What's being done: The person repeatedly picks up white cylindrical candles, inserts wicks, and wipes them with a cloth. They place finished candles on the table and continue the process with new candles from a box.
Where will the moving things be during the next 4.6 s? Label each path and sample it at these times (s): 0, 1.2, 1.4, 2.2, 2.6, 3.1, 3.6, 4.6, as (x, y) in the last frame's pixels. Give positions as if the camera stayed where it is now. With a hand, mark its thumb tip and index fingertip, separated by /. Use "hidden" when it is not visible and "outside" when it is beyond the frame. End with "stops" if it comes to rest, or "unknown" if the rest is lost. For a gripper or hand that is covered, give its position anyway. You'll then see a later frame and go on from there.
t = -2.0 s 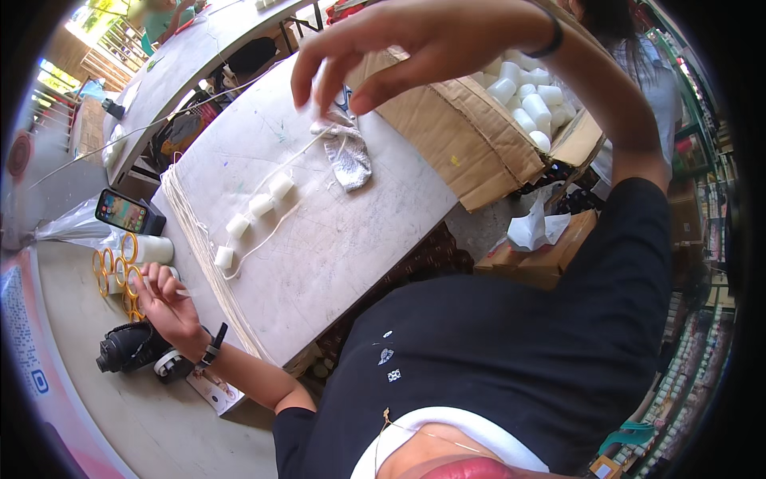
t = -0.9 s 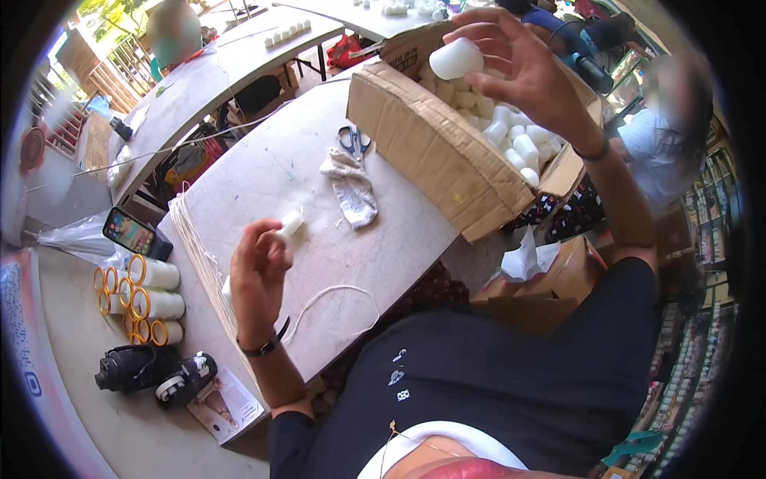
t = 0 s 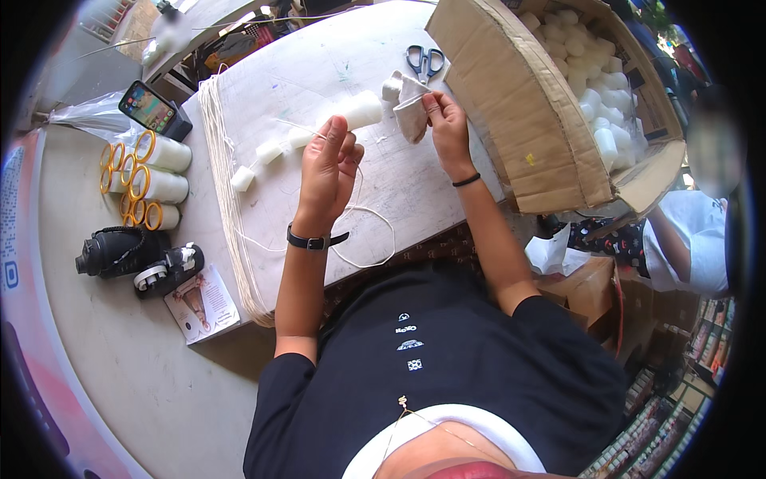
white cloth rag: (408, 108) (386, 129) (390, 127) (375, 141) (379, 129) (378, 154) (398, 162) (423, 111)
long white wick string: (383, 223) (382, 221) (381, 219) (380, 226) (383, 230) (316, 226) (303, 234) (367, 213)
white cylindrical candle: (361, 110) hidden hidden hidden hidden hidden hidden (387, 141)
left hand: (338, 118)/(357, 110) (363, 124)/(375, 123) (364, 131)/(368, 133) (339, 130)/(369, 122) (367, 125)/(366, 128) (372, 141)/(362, 148) (387, 178)/(373, 148) (313, 164)/(337, 167)
right hand: (423, 98)/(418, 97) (378, 137)/(371, 94) (379, 142)/(381, 112) (397, 128)/(396, 97) (372, 133)/(371, 121) (387, 140)/(379, 142) (408, 135)/(401, 143) (364, 156)/(366, 118)

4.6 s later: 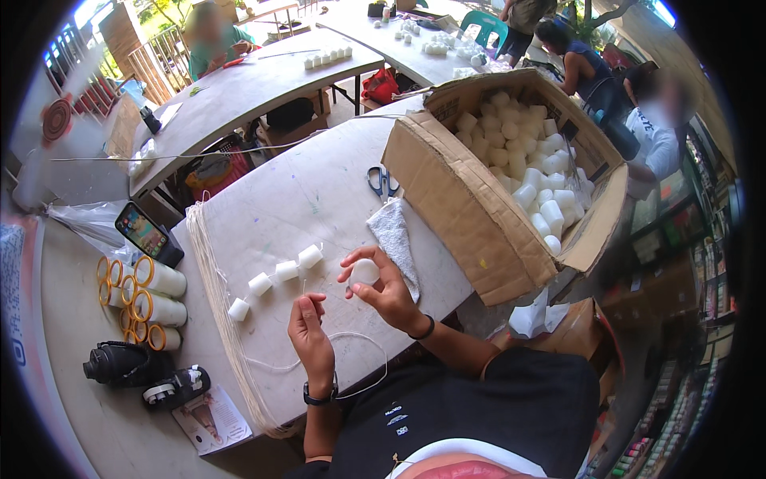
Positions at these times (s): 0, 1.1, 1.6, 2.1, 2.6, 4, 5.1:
long white wick string: (357, 335) (354, 339) (352, 340) (355, 338) (351, 353) (318, 310) (341, 342)
white cylindrical candle: (364, 274) (359, 298) (357, 302) (358, 295) (343, 270) (345, 272) (337, 289)
left hand: (305, 301)/(325, 300) (321, 312)/(323, 304) (319, 313)/(324, 306) (327, 307)/(324, 305) (328, 309)/(316, 305) (326, 304)/(306, 296) (325, 310)/(318, 303)
right hand: (347, 291)/(343, 255) (334, 306)/(330, 296) (331, 314)/(326, 301) (338, 300)/(336, 280) (370, 252)/(327, 249) (353, 271)/(337, 243) (334, 297)/(329, 261)

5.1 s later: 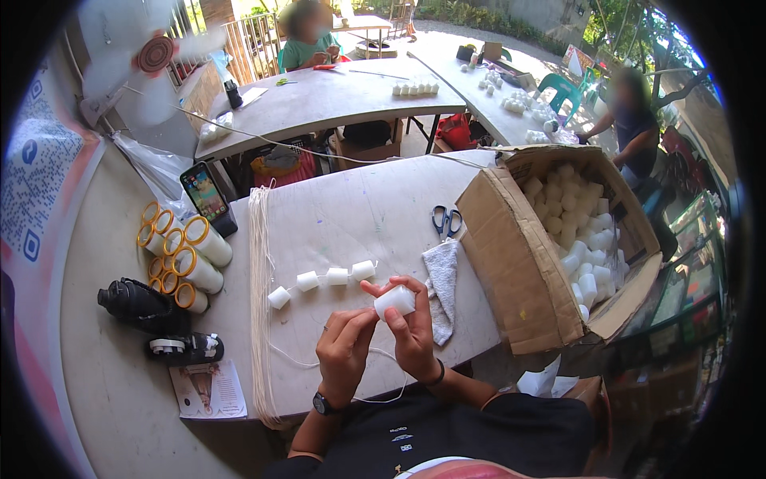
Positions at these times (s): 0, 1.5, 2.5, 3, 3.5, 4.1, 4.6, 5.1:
long white wick string: (381, 352) (364, 361) (382, 222) (356, 159) (377, 186) (406, 233) (336, 293) (320, 297)
white cylindrical candle: (395, 303) hidden hidden hidden hidden (332, 310) (352, 315) (334, 311)
white cylindrical candle: (279, 297) (279, 297) (279, 297) (312, 305) (352, 313) (341, 320) (329, 315) (319, 310)
left hand: (374, 319)/(372, 311) (341, 325)/(349, 325) (327, 294)/(324, 289) (339, 277)/(330, 250) (341, 295)/(353, 288) (313, 295)/(327, 299) (320, 296)/(331, 304) (316, 294)/(312, 274)
right hand: (391, 309)/(394, 276) (503, 149)/(487, 130) (607, 43)/(581, 9) unknown

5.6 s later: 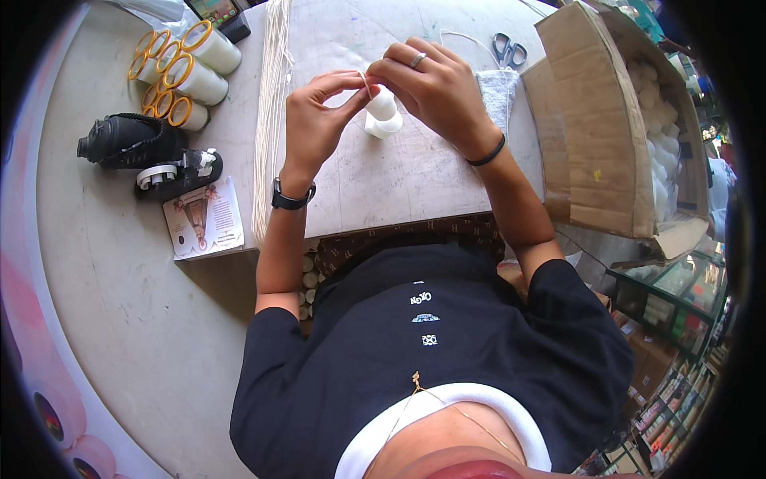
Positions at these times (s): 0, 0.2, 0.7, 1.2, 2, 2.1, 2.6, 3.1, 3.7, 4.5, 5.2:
long white wick string: (366, 86) (394, 74) (390, 91) (404, 78) (376, 13) (361, 35) (405, 39) (369, 53) (346, 62) (350, 41) (362, 39)
white cylindrical candle: (381, 104) (373, 105) (386, 111) (391, 106) (330, 93) (327, 96) (334, 94) (334, 94) (346, 96) (342, 109) (354, 97)
left hand: (373, 93)/(366, 79) (373, 87)/(366, 77) (386, 91)/(384, 82) (388, 93)/(391, 82) (329, 73)/(327, 68) (327, 79)/(324, 74) (331, 76)/(328, 71) (334, 75)/(331, 67) (351, 81)/(334, 61) (343, 82)/(349, 78) (357, 81)/(366, 80)
right hand: (376, 82)/(381, 70) (375, 79)/(381, 60) (395, 91)/(393, 80) (456, 33)/(423, 78) unknown

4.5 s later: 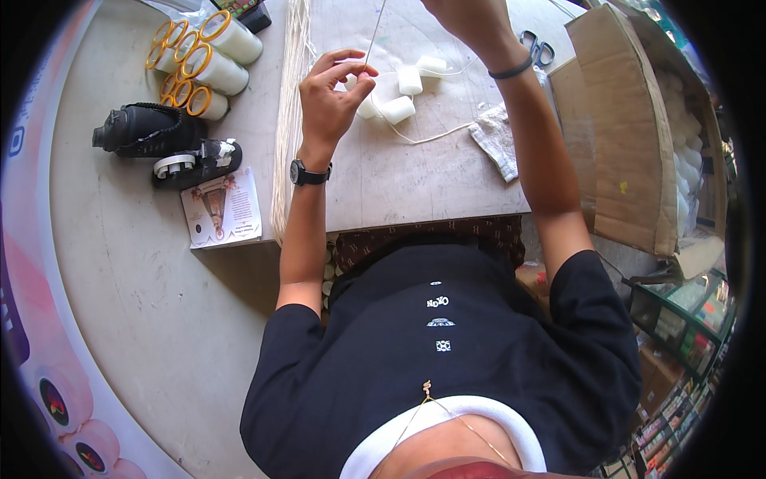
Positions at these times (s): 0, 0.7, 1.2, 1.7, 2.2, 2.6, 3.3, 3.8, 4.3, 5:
white cloth rag: (498, 139) (498, 139) (498, 139) (498, 139) (498, 139) (498, 139) (552, 115) (682, 197) (669, 189) (688, 95)
long white wick string: (375, 34) (387, 32) (393, 23) (409, 147) (261, 112) (364, 72) (424, 146) (425, 145) (423, 141) (413, 144)
white cylindrical candle: (365, 103) (379, 91) (388, 86) (406, 79) (422, 72) (435, 68) stops
white cylindrical candle: (373, 113) (373, 113) (373, 113) (393, 97) (408, 86) (418, 79) (411, 80) stops
white cylindrical candle: (409, 80) (409, 80) (409, 80) (388, 100) (366, 122) stops
white cylindrical candle: (431, 67) (431, 67) (431, 67) (397, 106) (359, 154) (371, 144) stops
left hand: (367, 75)/(374, 72) (382, 75)/(390, 75) (382, 69)/(397, 73) (303, 2)/(390, 20) (33, 242)/(46, 251) (54, 355)/(44, 309) (200, 47)/(222, 24) (239, 38)/(259, 19) (274, 47)/(298, 37) (313, 70)/(342, 57)
right hand: outside outside outside (331, 103)/(333, 90) (395, 122)/(404, 115) (465, 62)/(449, 54) (558, 144)/(569, 113) (721, 205)/(724, 205) (657, 203)/(672, 208) (692, 157)/(698, 137)

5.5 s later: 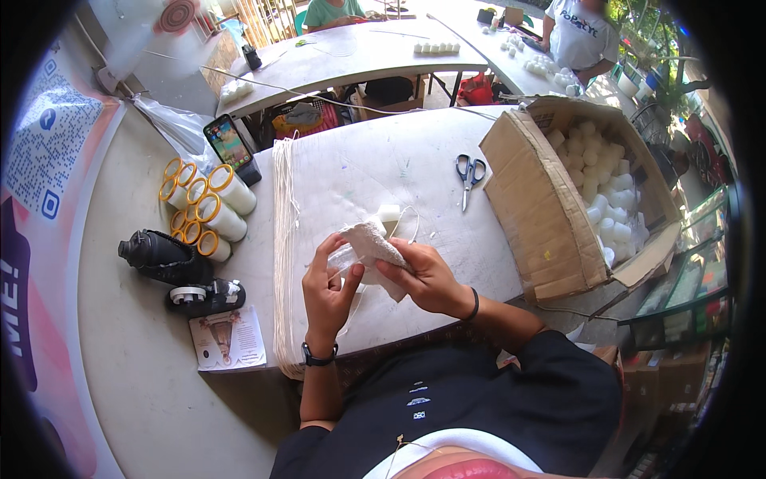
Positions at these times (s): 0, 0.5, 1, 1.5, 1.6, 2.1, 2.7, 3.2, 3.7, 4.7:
white cloth rag: (376, 251) (401, 245) (394, 275) (403, 274) (416, 271) (415, 255) (440, 231) (447, 272) (447, 272) (442, 267)
long white wick string: (413, 222) (376, 283) (417, 232) (386, 335) (396, 336) (396, 317) (400, 317) (405, 303) (391, 307) (406, 305)
white cylindrical candle: hidden hidden hidden (396, 238) (405, 235) (441, 231) (482, 226) (463, 220) (428, 227) (404, 225)
left hand: (360, 261)/(348, 240) (380, 264)/(382, 269) (388, 279)/(384, 288) (393, 256)/(396, 255) (404, 256)/(405, 254) (398, 238)/(405, 239) (432, 234)/(430, 229) (410, 238)/(420, 238) (374, 240)/(391, 233) (375, 227)/(408, 226)
right hand: (380, 268)/(376, 251) (389, 282)/(398, 223) (407, 264)/(393, 261) (419, 251)/(414, 249) (426, 245)/(422, 245) (429, 261)/(424, 229) (472, 241)/(472, 215) (450, 235)/(461, 202) (431, 241)/(430, 202) (442, 258)/(447, 240)

